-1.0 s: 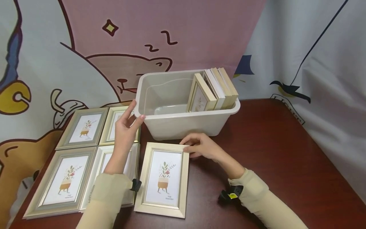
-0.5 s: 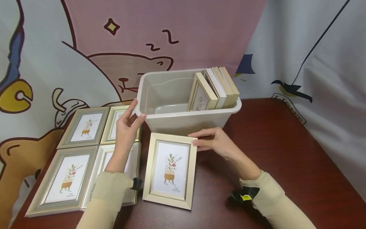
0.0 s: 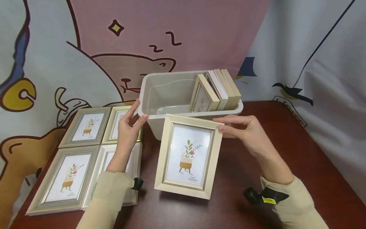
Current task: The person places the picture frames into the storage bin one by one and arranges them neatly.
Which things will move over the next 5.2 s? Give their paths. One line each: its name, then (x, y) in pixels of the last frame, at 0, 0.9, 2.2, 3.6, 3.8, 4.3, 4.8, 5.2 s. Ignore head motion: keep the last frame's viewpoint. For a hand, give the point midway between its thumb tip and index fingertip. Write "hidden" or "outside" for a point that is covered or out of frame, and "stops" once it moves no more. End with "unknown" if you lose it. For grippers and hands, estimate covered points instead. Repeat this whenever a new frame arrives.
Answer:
cream wooden picture frame: (189, 155) (209, 60) (191, 100) (199, 98) stops
left hand: (146, 108) (146, 108) (146, 108) (146, 109) (143, 111) (137, 140) (141, 158) (140, 163)
right hand: (220, 125) (262, 50) (207, 96) (216, 101) (229, 101) (240, 102) stops

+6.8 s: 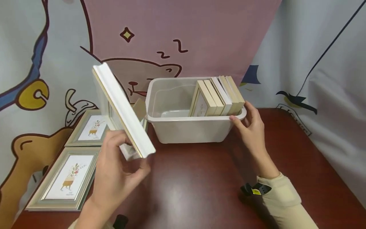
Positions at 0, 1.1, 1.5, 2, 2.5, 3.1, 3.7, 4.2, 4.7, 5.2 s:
white picture frame: (122, 113) (172, 81) (193, 91) (199, 101) (201, 99) (199, 100) stops
left hand: (141, 146) (182, 91) (202, 100) (206, 93) (209, 98) (204, 94) (161, 84) (110, 118) (94, 146) (99, 157)

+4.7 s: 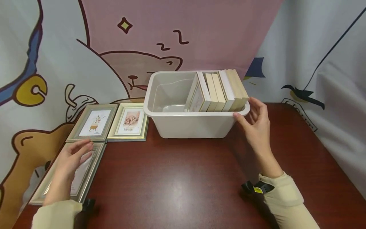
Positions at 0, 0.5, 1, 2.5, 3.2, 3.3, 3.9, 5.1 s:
large gray-gold picture frame: (71, 172) (71, 172) (72, 171) (89, 109) (120, 61) (130, 58) (179, 74) (196, 93)
left hand: (94, 143) (100, 154) (100, 156) (94, 124) (128, 89) (137, 84) (186, 87) (204, 97)

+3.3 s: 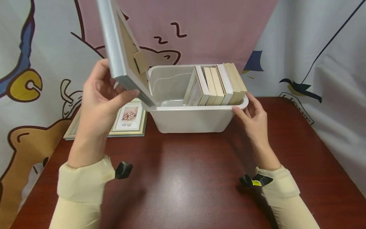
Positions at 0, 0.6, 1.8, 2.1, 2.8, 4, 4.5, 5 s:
large gray-gold picture frame: (127, 51) (178, 68) (194, 88) stops
left hand: (135, 79) (184, 81) (202, 92) (202, 91) (207, 84) (138, 91) (145, 105) (147, 115)

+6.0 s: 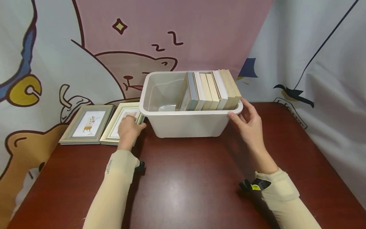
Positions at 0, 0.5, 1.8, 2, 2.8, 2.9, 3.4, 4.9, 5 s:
pale gold frame with pink picture: (124, 123) (120, 114) (136, 47) (150, 46) (185, 80) (187, 86) (184, 92) stops
left hand: (143, 123) (131, 115) (147, 85) (160, 82) (188, 100) (189, 103) (189, 95) (171, 87) (163, 84)

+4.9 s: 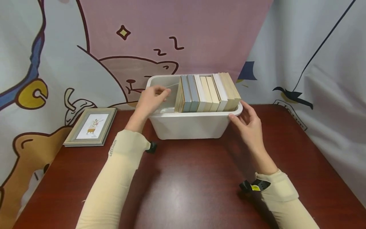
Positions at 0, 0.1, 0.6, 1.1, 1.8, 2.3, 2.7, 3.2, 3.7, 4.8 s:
gray-gold picture frame: (92, 126) (92, 126) (92, 126) (92, 126) (92, 126) (93, 125) (95, 126) (99, 123) (104, 107) (143, 54)
left hand: (173, 90) (164, 87) (125, 92) (111, 108) (108, 123) (109, 129) (110, 135) (108, 133) (108, 121) (150, 89)

